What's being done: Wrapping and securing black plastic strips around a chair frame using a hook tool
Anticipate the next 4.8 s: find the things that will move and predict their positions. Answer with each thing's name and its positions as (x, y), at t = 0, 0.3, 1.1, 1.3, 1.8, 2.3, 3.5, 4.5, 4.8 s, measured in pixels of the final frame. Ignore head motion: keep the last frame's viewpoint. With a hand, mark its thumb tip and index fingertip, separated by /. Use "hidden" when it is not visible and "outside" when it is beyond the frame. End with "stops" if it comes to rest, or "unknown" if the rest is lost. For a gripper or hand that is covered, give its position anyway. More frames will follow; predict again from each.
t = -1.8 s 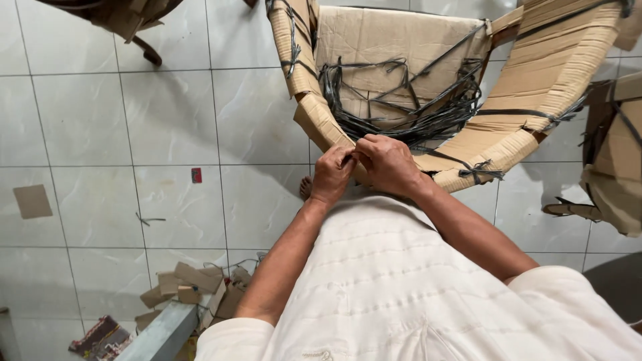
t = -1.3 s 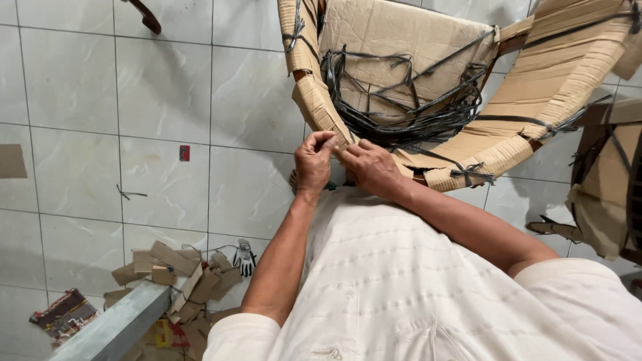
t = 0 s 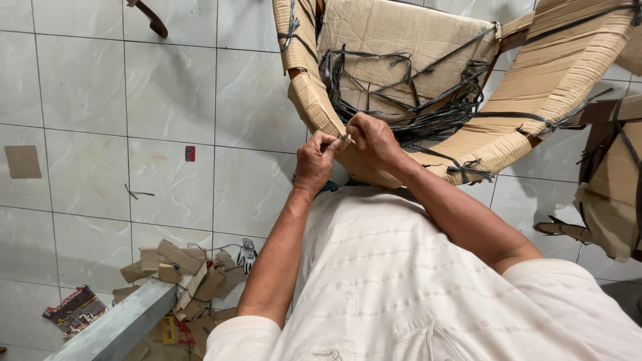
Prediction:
left hand: (339, 140)/(336, 141) (340, 142)/(337, 141) (333, 133)/(335, 133) (332, 132)/(334, 131) (325, 133)/(324, 130) (320, 134)/(318, 129) (333, 147)/(331, 152) (341, 140)/(343, 137) (347, 142)/(345, 137)
right hand: (350, 130)/(347, 127) (341, 135)/(339, 131) (339, 142)/(335, 135) (340, 140)/(336, 134) (342, 157)/(339, 146) (343, 141)/(341, 140) (334, 154)/(335, 151) (358, 128)/(357, 135) (349, 135)/(353, 138)

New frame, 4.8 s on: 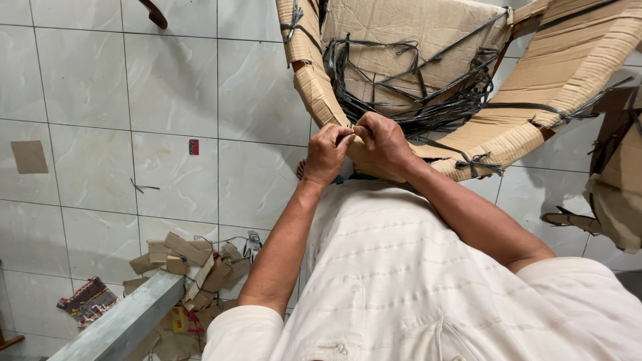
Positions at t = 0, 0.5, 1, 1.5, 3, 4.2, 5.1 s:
short black plastic strip: (351, 132) (346, 135) (348, 132) (343, 132) (333, 124) (341, 128) (345, 127)
left hand: (353, 136)/(351, 132) (349, 137)/(349, 137) (348, 134)/(348, 134) (340, 130)/(335, 127) (336, 134)/(324, 114) (337, 133)/(338, 131) (344, 131)/(340, 136)
right hand: (356, 129)/(360, 132) (349, 124)/(346, 125) (349, 129)/(351, 127) (349, 128)/(350, 127) (342, 139)/(339, 132) (345, 128)/(346, 130) (346, 128)/(346, 129)

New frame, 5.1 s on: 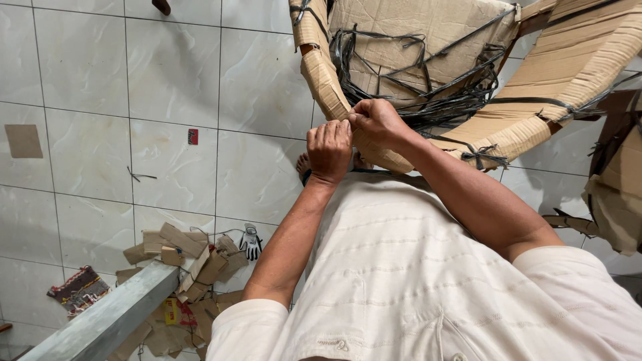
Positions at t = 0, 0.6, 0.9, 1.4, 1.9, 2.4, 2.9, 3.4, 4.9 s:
right hand: (351, 118)/(350, 119) (354, 121)/(352, 120) (357, 124)/(355, 123) (360, 125)/(360, 123) (359, 125)/(359, 124) (361, 128)/(361, 126) (350, 120)/(350, 115) (349, 117)/(350, 116) (358, 126)/(362, 127)

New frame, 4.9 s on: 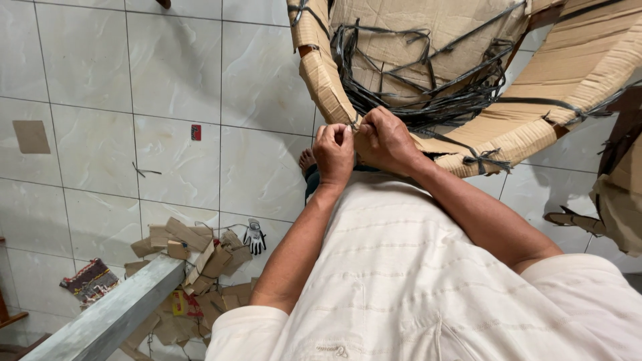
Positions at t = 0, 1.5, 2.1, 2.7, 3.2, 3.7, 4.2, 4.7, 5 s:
long black plastic strip: hidden hidden hidden (388, 96) (428, 36) (442, 19) outside (396, 91) (429, 106)
left hand: (347, 129)/(345, 131) (327, 74)/(289, 60) (316, 73)/(285, 53) (321, 65)/(298, 50) (320, 68)/(301, 57) (342, 67)/(329, 53) (393, 103)/(380, 127) (275, 101)/(263, 124) (283, 106)/(278, 95)
right hand: (359, 128)/(363, 129) (370, 124)/(365, 123) (407, 99)/(407, 96) (402, 101)/(405, 100) (455, 40)/(448, 56) (469, 47)/(449, 58) (516, 45)/(497, 46) (573, 30)/(560, 21) (526, 35)/(507, 31)

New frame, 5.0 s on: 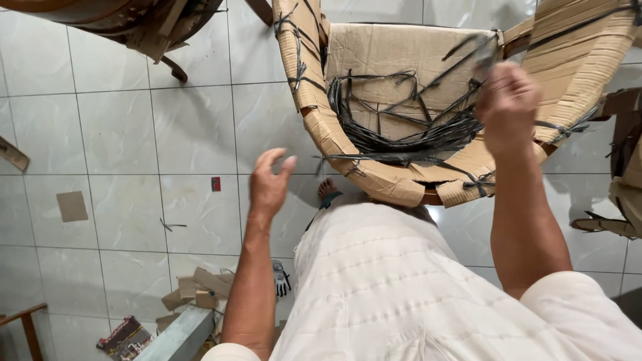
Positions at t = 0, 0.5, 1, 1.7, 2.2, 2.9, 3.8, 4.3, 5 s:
long black plastic strip: (421, 145) (373, 157) (389, 134) (350, 149) (346, 137) hidden (343, 119) (326, 131) (315, 116)
left hand: (294, 161)/(288, 151) (291, 142)/(306, 151) (296, 151)/(304, 155) (324, 142)/(325, 149) (298, 143)/(303, 149) (346, 163)/(343, 155) (271, 159)/(275, 167) (311, 123)/(312, 133) (305, 111)/(308, 108)
right hand: (492, 79)/(475, 78) (428, 154)/(423, 162) (486, 110)/(485, 118) (374, 145)/(368, 146) (378, 130)/(379, 131) (341, 140)/(344, 144) (396, 115)/(396, 127) (339, 135)/(345, 136) (324, 123)/(323, 132)

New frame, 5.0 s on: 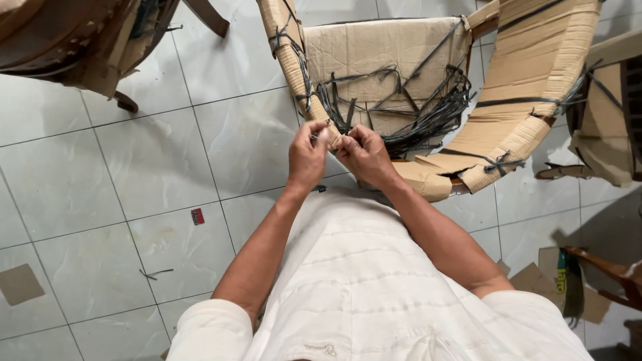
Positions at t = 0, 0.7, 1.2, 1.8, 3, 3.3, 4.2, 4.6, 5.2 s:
long black plastic strip: (335, 130) (342, 139) (336, 135) (340, 135) (333, 133) (330, 135) (337, 145) (337, 145) (353, 136)
left hand: (327, 129)/(327, 124) (348, 142)/(351, 140) (337, 135)/(338, 150) (339, 136)/(344, 146) (333, 123)/(334, 137) (328, 120)/(332, 135) (342, 153)/(333, 156) (331, 152)/(330, 164) (337, 138)/(343, 143)
right hand: (343, 136)/(344, 145) (344, 142)/(354, 145) (345, 134)/(345, 131) (346, 137)/(343, 128) (339, 145)/(340, 130) (336, 148)/(332, 139) (341, 147)/(337, 148) (343, 140)/(344, 138) (369, 125)/(376, 130)

